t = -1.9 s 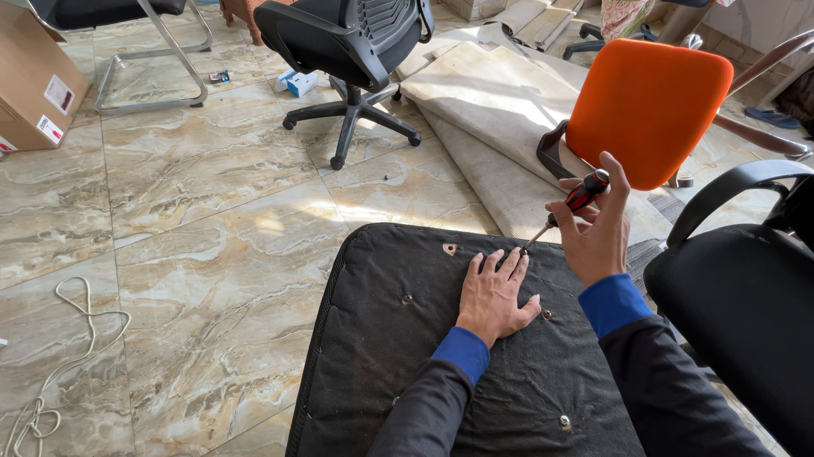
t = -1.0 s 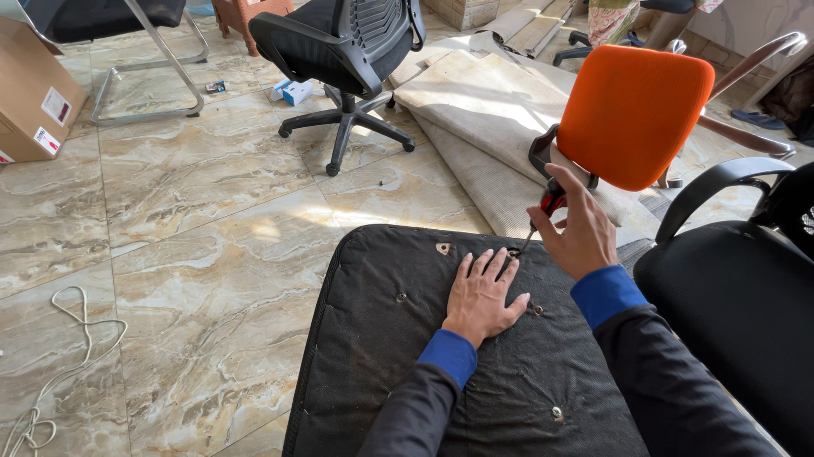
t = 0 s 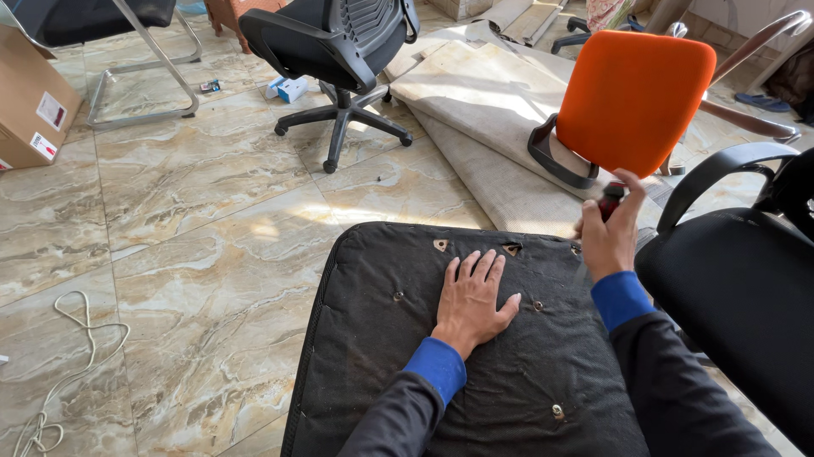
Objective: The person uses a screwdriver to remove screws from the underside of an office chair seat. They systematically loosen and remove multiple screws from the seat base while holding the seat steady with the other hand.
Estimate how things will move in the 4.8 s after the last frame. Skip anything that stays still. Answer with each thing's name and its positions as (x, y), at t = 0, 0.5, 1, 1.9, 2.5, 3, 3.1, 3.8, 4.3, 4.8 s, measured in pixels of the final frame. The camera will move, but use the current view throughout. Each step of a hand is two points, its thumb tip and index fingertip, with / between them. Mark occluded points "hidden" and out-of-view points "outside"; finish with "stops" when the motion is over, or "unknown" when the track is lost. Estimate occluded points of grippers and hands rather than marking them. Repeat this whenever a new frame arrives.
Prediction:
red and black screwdriver: (603, 213) (539, 247) (533, 262) (538, 242) (543, 244) (548, 243) (547, 243) (572, 199) (558, 206) (548, 205)
left hand: (518, 295)/(500, 254) (515, 284)/(504, 248) (515, 282)/(505, 252) (512, 282)/(512, 255) (514, 282)/(514, 248) stops
right hand: (583, 206)/(607, 183) (516, 247)/(531, 243) (516, 259)/(520, 243) (512, 248)/(521, 240) (516, 248)/(524, 246) (518, 244)/(530, 246) (519, 243)/(529, 245) (569, 187)/(603, 153) (554, 194)/(589, 167) (547, 197)/(571, 165)

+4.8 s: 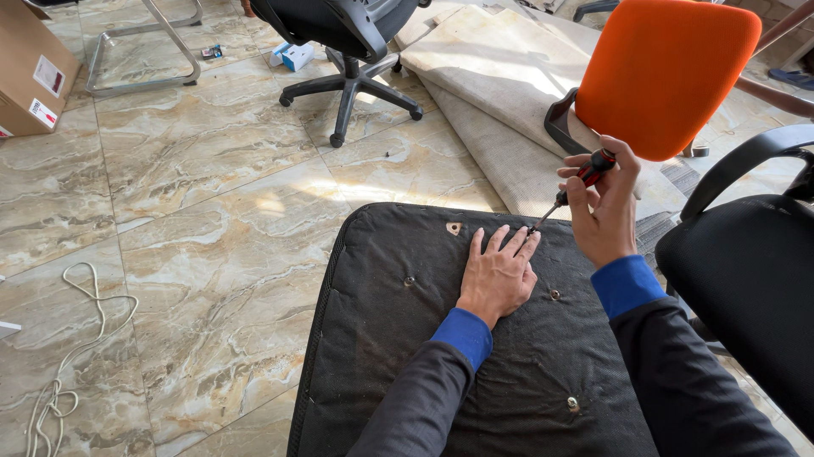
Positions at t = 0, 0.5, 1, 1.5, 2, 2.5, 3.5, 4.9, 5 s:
red and black screwdriver: (575, 187) (574, 187) (569, 185) (567, 187) (574, 188) (574, 188) (574, 176) (555, 181) (553, 179)
right hand: (574, 178)/(604, 143) (571, 180)/(598, 139) (569, 187)/(591, 137) (561, 191)/(589, 144) (565, 186)/(602, 142) (571, 184)/(604, 142) (572, 170)/(596, 124) (540, 176)/(557, 137) (544, 166)/(558, 130)

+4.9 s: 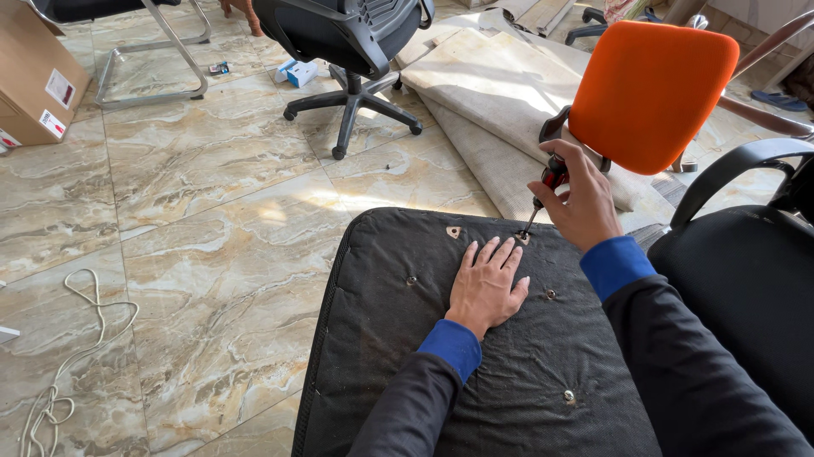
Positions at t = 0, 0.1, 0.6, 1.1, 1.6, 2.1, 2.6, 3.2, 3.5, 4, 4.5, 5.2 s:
red and black screwdriver: (546, 189) (545, 187) (546, 185) (548, 184) (549, 183) (560, 184) (571, 196) (563, 190) (561, 193) (552, 189) stops
right hand: (532, 184)/(547, 148) (535, 175)/(548, 142) (541, 173)/(544, 141) (541, 175)/(548, 140) (543, 175)/(554, 143) (559, 182)/(571, 143) (570, 188)/(587, 158) (568, 170)/(577, 146) (561, 170)/(573, 149) (558, 172)/(556, 144) (544, 177)/(553, 148) (554, 170)/(562, 139)

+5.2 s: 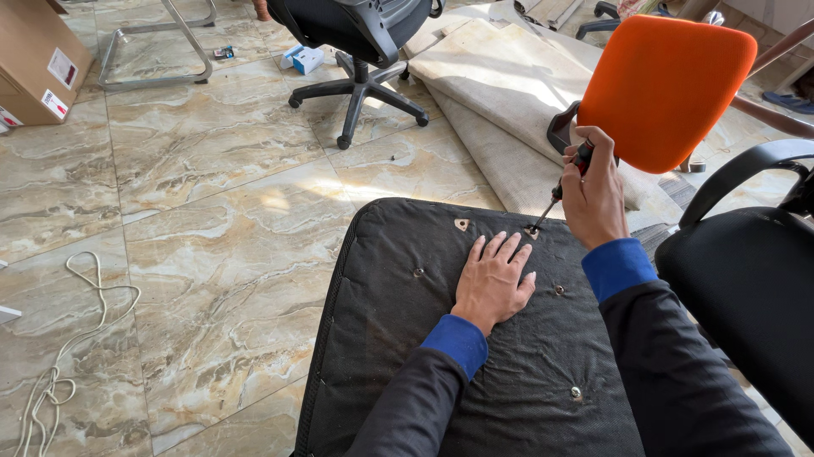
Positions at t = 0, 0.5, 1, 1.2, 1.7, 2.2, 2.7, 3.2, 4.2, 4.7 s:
right hand: (570, 163)/(580, 131) (571, 173)/(591, 137) (559, 174)/(582, 143) (568, 171)/(584, 130) (560, 182)/(580, 144) (556, 178)/(578, 148) (564, 166)/(578, 137) (569, 164)/(582, 134) (563, 168)/(581, 142) (566, 165)/(579, 139)

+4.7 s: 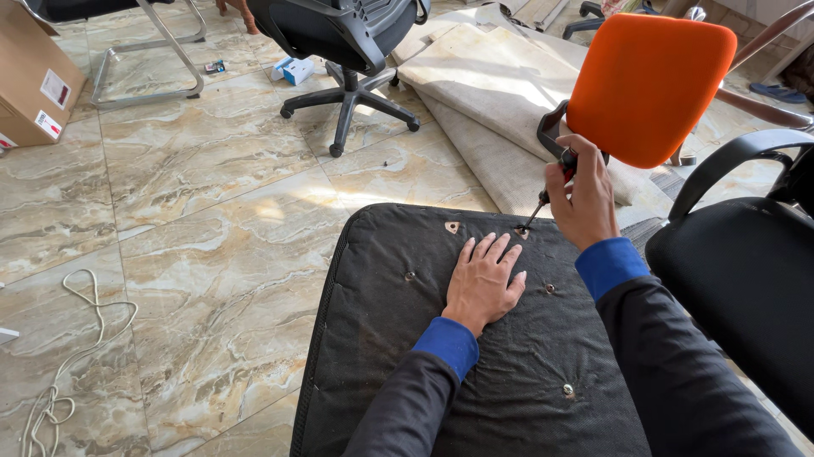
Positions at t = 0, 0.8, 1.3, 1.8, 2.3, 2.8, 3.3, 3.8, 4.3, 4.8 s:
left hand: (523, 274)/(517, 244) (542, 289)/(527, 239) (544, 288)/(524, 243) (541, 286)/(523, 243) (540, 285)/(522, 243) (537, 286)/(521, 244) (534, 285)/(517, 245) (532, 280)/(515, 242) stops
right hand: (550, 165)/(561, 139) (537, 171)/(555, 146) (564, 170)/(582, 135) (555, 183)/(583, 146) (547, 175)/(561, 158) (536, 167)/(547, 135) (536, 159)/(547, 129) (528, 169)/(548, 139) (533, 170)/(557, 142) (540, 177)/(566, 149)

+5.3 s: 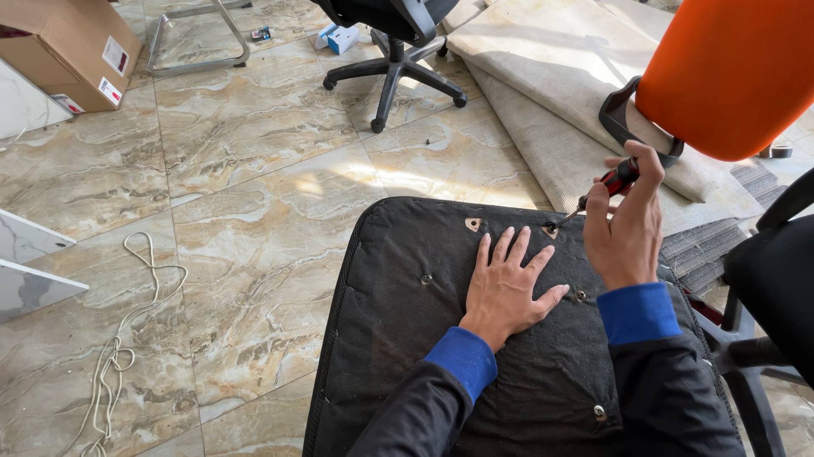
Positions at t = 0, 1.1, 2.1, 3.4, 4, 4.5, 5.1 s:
red and black screwdriver: (599, 192) (595, 184) (599, 188) (591, 178) (582, 177) (598, 179) (607, 183)
right hand: (600, 184)/(630, 150) (587, 173)/(625, 136) (589, 179)/(625, 144) (586, 159)/(608, 129) (571, 169)/(595, 130) (594, 164)/(618, 133) (606, 178)/(633, 134)

